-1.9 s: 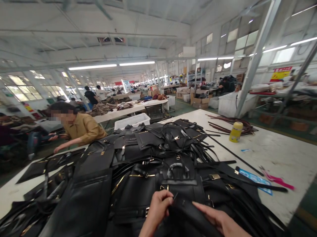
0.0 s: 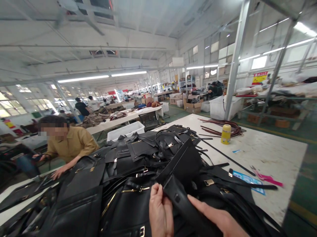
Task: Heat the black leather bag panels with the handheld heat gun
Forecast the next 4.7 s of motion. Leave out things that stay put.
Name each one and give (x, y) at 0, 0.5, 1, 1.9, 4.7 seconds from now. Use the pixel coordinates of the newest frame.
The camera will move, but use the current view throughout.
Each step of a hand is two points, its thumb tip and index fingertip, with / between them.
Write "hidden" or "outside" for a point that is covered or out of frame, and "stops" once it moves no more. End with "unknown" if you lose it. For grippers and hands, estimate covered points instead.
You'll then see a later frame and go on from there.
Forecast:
black handheld heat gun with hose: (184, 204) (210, 178) (191, 211) (156, 226) (190, 186)
black leather panel with stitched pocket: (181, 168) (154, 186) (132, 201) (130, 215) hidden
right hand: (202, 233)/(186, 194) (221, 214)/(216, 170) outside/(192, 201) outside/(154, 210) (189, 191)/(181, 172)

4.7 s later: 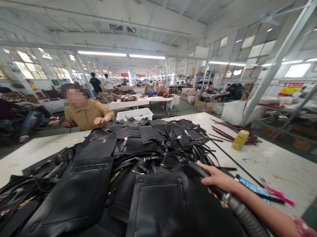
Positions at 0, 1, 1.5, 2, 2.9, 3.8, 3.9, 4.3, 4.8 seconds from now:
black handheld heat gun with hose: (204, 178) (149, 202) (152, 208) (160, 190) (165, 193) (189, 201) (193, 206) (186, 194) (187, 212)
black leather panel with stitched pocket: hidden hidden hidden (150, 209) (163, 213) (189, 222) (188, 225) (192, 229) (204, 211)
right hand: (203, 182)/(194, 163) (145, 207)/(142, 192) (156, 220)/(148, 195) (163, 202)/(159, 176) (177, 216)/(166, 185) (202, 224)/(188, 188) (208, 232)/(189, 194) (196, 216)/(184, 183) outside/(185, 204)

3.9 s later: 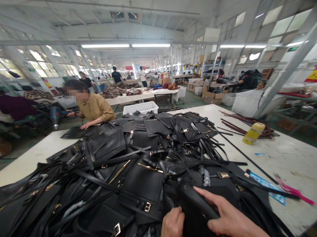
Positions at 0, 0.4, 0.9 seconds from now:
black handheld heat gun with hose: (198, 201) (191, 188) (192, 206)
black leather panel with stitched pocket: (193, 216) (197, 220) (209, 205)
right hand: (214, 228)/(194, 188) (201, 211)/(190, 177) (210, 235)/(191, 197)

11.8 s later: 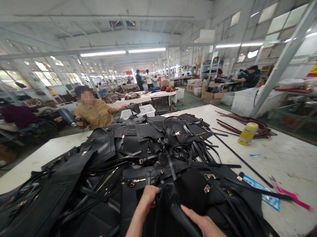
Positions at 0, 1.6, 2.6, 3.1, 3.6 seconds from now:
black handheld heat gun with hose: (181, 214) hidden (190, 202) hidden hidden
black leather panel with gold clasp: (181, 201) (198, 214) (198, 226) (92, 222) (41, 234)
left hand: (158, 190)/(159, 195) (170, 202)/(175, 205) (186, 220)/(189, 210) (84, 200)/(86, 201) (122, 233)/(132, 204)

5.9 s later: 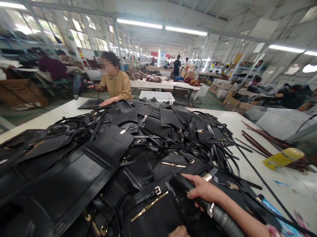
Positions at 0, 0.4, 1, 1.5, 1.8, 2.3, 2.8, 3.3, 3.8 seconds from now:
black handheld heat gun with hose: (189, 189) (189, 173) (196, 197) (200, 188) (210, 183) (210, 204) (209, 206) (210, 192) (259, 187)
black leather panel with zipper and buckle straps: hidden hidden (167, 206) (176, 205) (186, 208) (186, 215) (188, 216) (199, 217) (199, 207)
right hand: (188, 192)/(180, 172) (187, 178)/(184, 158) (208, 223)/(192, 185) (209, 210)/(198, 177) (221, 205)/(207, 169) (237, 234)/(206, 191) outside/(204, 190) (217, 204)/(205, 175) (269, 203)/(259, 176)

